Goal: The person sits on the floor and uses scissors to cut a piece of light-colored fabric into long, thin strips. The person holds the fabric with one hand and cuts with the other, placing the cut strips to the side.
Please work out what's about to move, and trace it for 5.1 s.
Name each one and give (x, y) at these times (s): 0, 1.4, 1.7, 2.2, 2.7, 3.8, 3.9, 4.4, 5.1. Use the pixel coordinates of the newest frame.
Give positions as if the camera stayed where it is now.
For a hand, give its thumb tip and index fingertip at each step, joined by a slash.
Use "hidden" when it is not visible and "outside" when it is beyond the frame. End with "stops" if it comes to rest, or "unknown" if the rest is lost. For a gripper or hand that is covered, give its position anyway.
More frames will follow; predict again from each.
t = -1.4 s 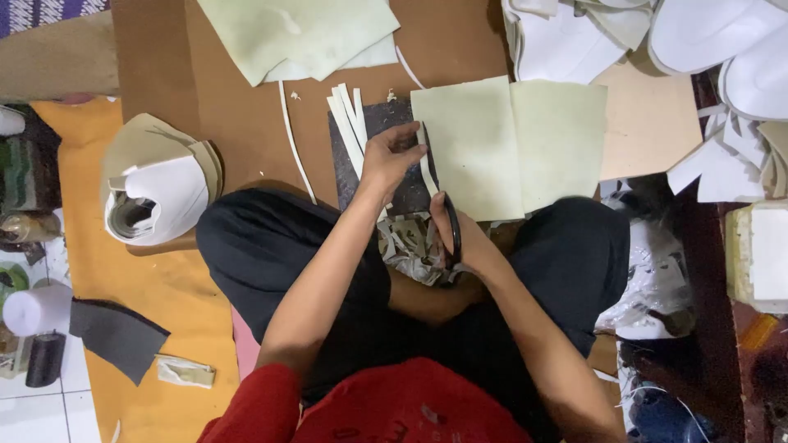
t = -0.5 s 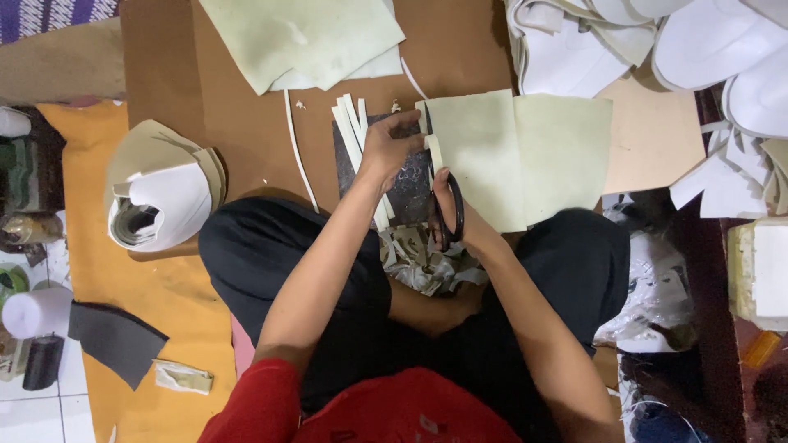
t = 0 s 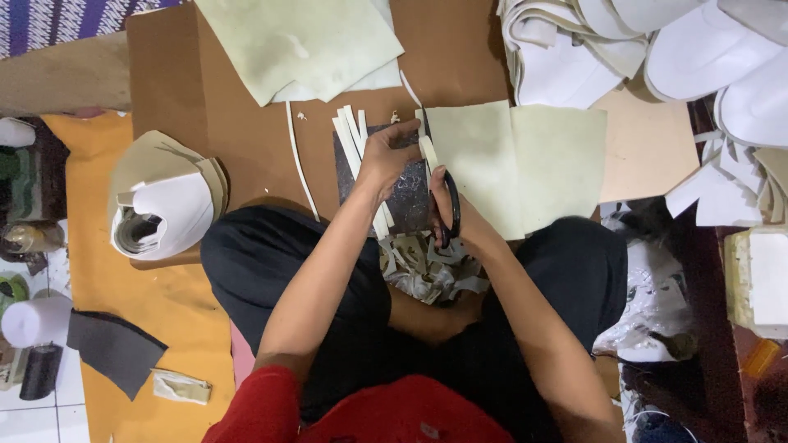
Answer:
black scissors: (441, 178) (483, 276) (487, 278) (438, 295) (433, 251) (436, 241) (437, 242) (438, 228) (444, 214)
pale rectangular fabric piece: (474, 170) (485, 153) (468, 132) (462, 140) (464, 138) (467, 143) (468, 143) (469, 143) (474, 146)
thin pale fabric strip: (427, 150) (368, 146) stops
left hand: (428, 148)/(419, 123) (456, 170)/(451, 158) (421, 146)/(415, 133) (418, 193)/(419, 176) (424, 192)/(421, 176) (425, 192)/(422, 170) (428, 192)/(423, 169) (429, 177)/(425, 155) (431, 165)/(426, 141)
right hand: (441, 154)/(429, 214) (495, 297)/(466, 318) (494, 303)/(468, 317) (444, 302)/(429, 331) (436, 256)/(420, 288) (440, 240)/(424, 288) (438, 239)/(425, 291) (438, 228)/(425, 280) (445, 206)/(431, 263)

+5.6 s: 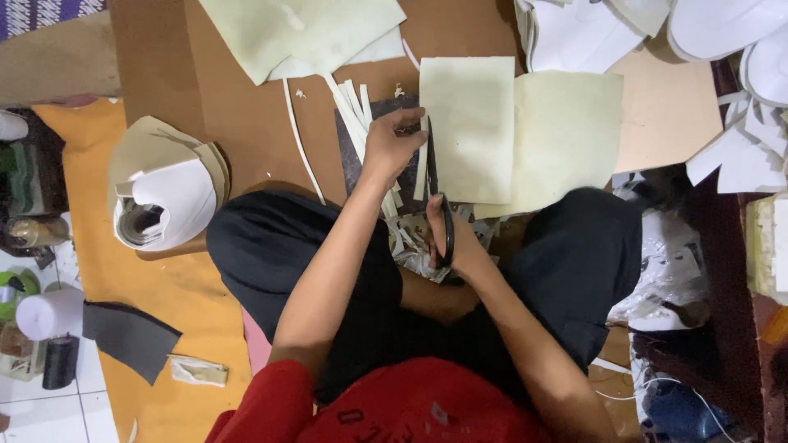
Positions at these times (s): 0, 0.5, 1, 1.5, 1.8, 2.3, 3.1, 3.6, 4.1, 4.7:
black scissors: (437, 193) (439, 182) (444, 163) (446, 144) (447, 138) (456, 135) (485, 254) (486, 280) (457, 288) (444, 254)
pale rectangular fabric piece: (469, 129) (475, 133) (478, 133) (480, 136) (483, 133) (487, 137) (471, 133) (486, 110) (468, 126) (467, 125)
left hand: (423, 133)/(419, 110) (432, 108)/(426, 90) (438, 109)/(431, 89) (437, 102)/(430, 81) (439, 100)/(432, 80) (428, 105)/(422, 83) (435, 156)/(411, 143) (446, 136)/(443, 125) (434, 187)/(431, 159) (433, 192)/(428, 169)
right hand: (435, 192)/(426, 246) (433, 178)/(430, 235) (442, 155)/(428, 218) (451, 130)/(428, 191) (449, 124)/(429, 185) (458, 122)/(439, 178) (495, 259)/(473, 299) (491, 319)/(466, 324) (465, 305)/(446, 330) (445, 259)/(437, 294)

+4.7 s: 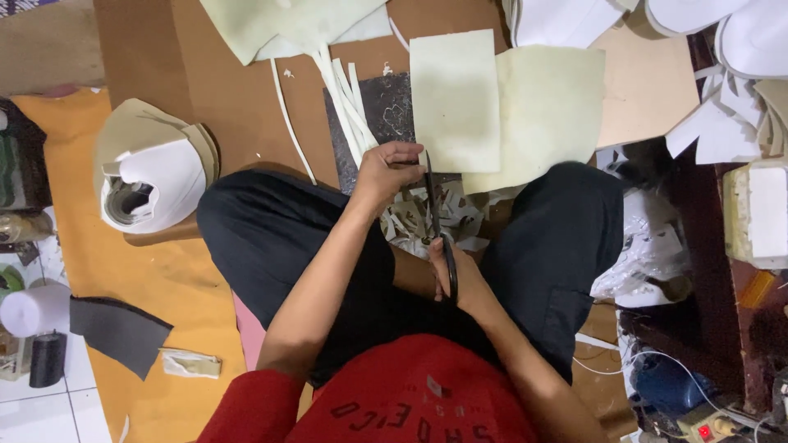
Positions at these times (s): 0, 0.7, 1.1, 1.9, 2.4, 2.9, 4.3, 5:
black scissors: (438, 231) (440, 231) (443, 212) (442, 202) (446, 189) (445, 187) (443, 159) (444, 140)
pale rectangular fabric piece: (457, 102) (458, 102) (461, 104) (461, 106) (465, 108) (464, 110) (467, 117) (469, 117)
left hand: (425, 171)/(420, 149) (427, 162)/(420, 136) (430, 162)/(423, 139) (429, 153)/(422, 134) (427, 137)/(420, 116) (425, 121)/(418, 101) (419, 91)/(419, 70) (428, 88)/(418, 67)
right hand: (439, 235)/(432, 272) (437, 234)/(433, 276) (445, 214)/(435, 257) (442, 200)/(438, 252) (445, 186)/(438, 240) (442, 181)/(438, 237) (439, 157)/(438, 209) (442, 124)/(438, 187)

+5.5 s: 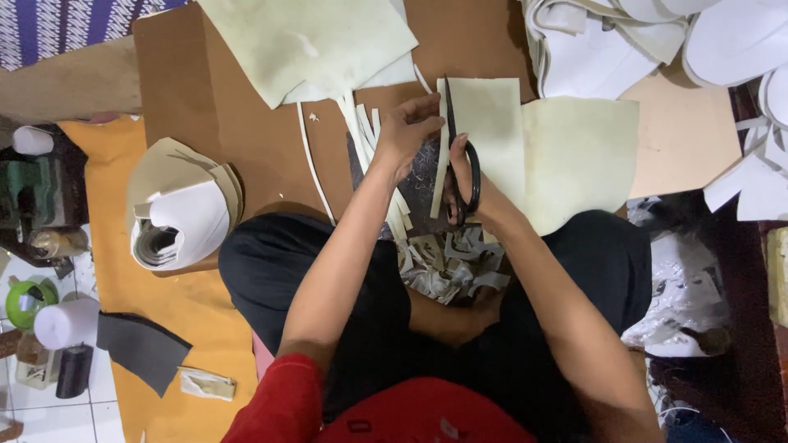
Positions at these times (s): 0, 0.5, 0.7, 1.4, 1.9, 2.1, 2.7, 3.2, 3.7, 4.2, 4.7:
black scissors: (457, 148) (471, 168) (480, 207) (504, 259) (532, 241) (526, 244) (520, 245) (505, 276) (464, 276) (462, 265) (463, 267)
pale rectangular fabric piece: (486, 146) (486, 146) (486, 146) (483, 143) (478, 145) (477, 146) (468, 103) (469, 146) (472, 137) stops
thin pale fabric strip: (443, 148) (389, 140) (383, 158) hidden hidden hidden hidden hidden hidden hidden hidden
left hand: (444, 119)/(438, 98) (379, 115)/(359, 88) (359, 118)/(337, 93) (466, 167)/(454, 148) (457, 161)/(447, 160) (464, 192)/(447, 186) (451, 171)/(455, 162) (440, 195)/(426, 176) (445, 198)/(441, 175) stops
right hand: (453, 123)/(441, 190) (479, 162)/(461, 212) (497, 204)/(470, 247) (517, 267)/(484, 303) (551, 241)/(512, 283) (543, 239)/(508, 278) (520, 244)/(499, 278) (497, 326)/(499, 285) (467, 282)/(454, 311) (459, 271)/(456, 309) (459, 269)/(458, 311)

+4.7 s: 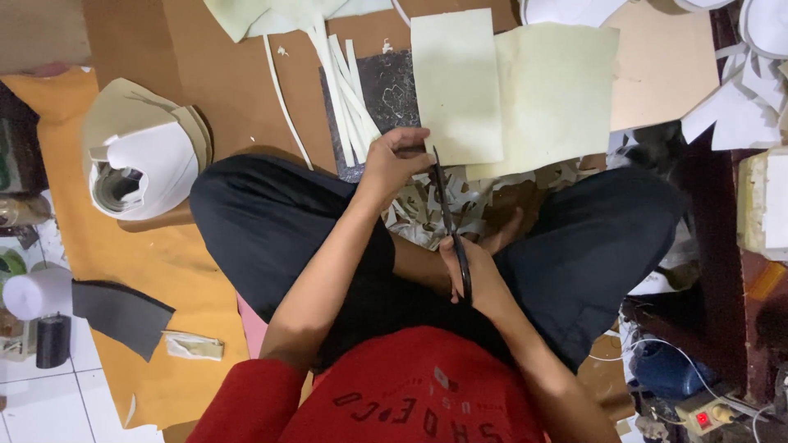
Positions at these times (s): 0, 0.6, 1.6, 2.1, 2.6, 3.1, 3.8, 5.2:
black scissors: (451, 228) (449, 211) (446, 199) (443, 186) (441, 170) (442, 153) (445, 142) (443, 105)
pale rectangular fabric piece: (458, 87) (459, 89) (459, 86) (458, 93) (459, 93) (462, 98) (465, 102) (470, 104)
left hand: (434, 161)/(426, 134) (432, 153)/(425, 129) (427, 118)/(421, 94) (423, 116)/(413, 93) (423, 113)/(414, 91) (422, 101)/(414, 80) (429, 90)/(420, 71) (424, 68)/(421, 45)
right hand: (447, 231)/(446, 273) (446, 216)/(441, 264) (444, 200)/(439, 240) (436, 186)/(435, 231) (434, 163)/(437, 219) (439, 144)/(434, 205) (441, 133)/(437, 194) (447, 82)/(424, 138)

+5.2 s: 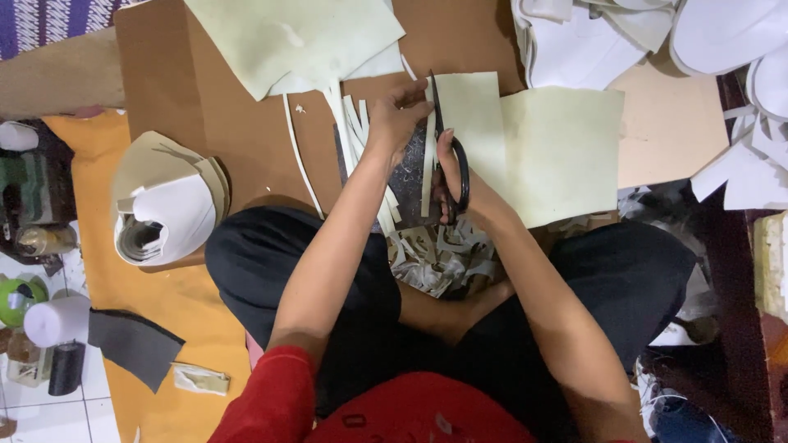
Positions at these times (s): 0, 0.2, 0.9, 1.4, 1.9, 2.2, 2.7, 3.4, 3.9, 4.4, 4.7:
black scissors: (445, 144) (443, 146) (491, 223) (527, 219) (547, 169) (558, 162) (537, 153) (521, 169) (575, 136) (538, 111) (522, 140)
pale rectangular fabric piece: (472, 141) (473, 141) (464, 144) (467, 137) (452, 84) (468, 100) (451, 114) (433, 133) (472, 113) (457, 113) (454, 131)
left hand: (429, 107)/(427, 86) (426, 106)/(426, 86) (363, 110)/(364, 95) (458, 149)/(444, 129) (417, 102)/(425, 82) (438, 160)/(436, 122) (415, 135)/(416, 111) (380, 94)/(422, 88) (414, 160)/(448, 155) (436, 185)/(419, 146) (432, 182)/(424, 153)
right hand: (448, 124)/(427, 173) (438, 134)/(441, 191) (505, 228)/(482, 273) (508, 229)/(505, 257) (526, 182)/(524, 203) (547, 174)/(523, 194) (481, 185)/(509, 185) (465, 208)/(497, 196) (574, 172)/(536, 166) (488, 152)/(524, 134) (499, 172)/(523, 175)

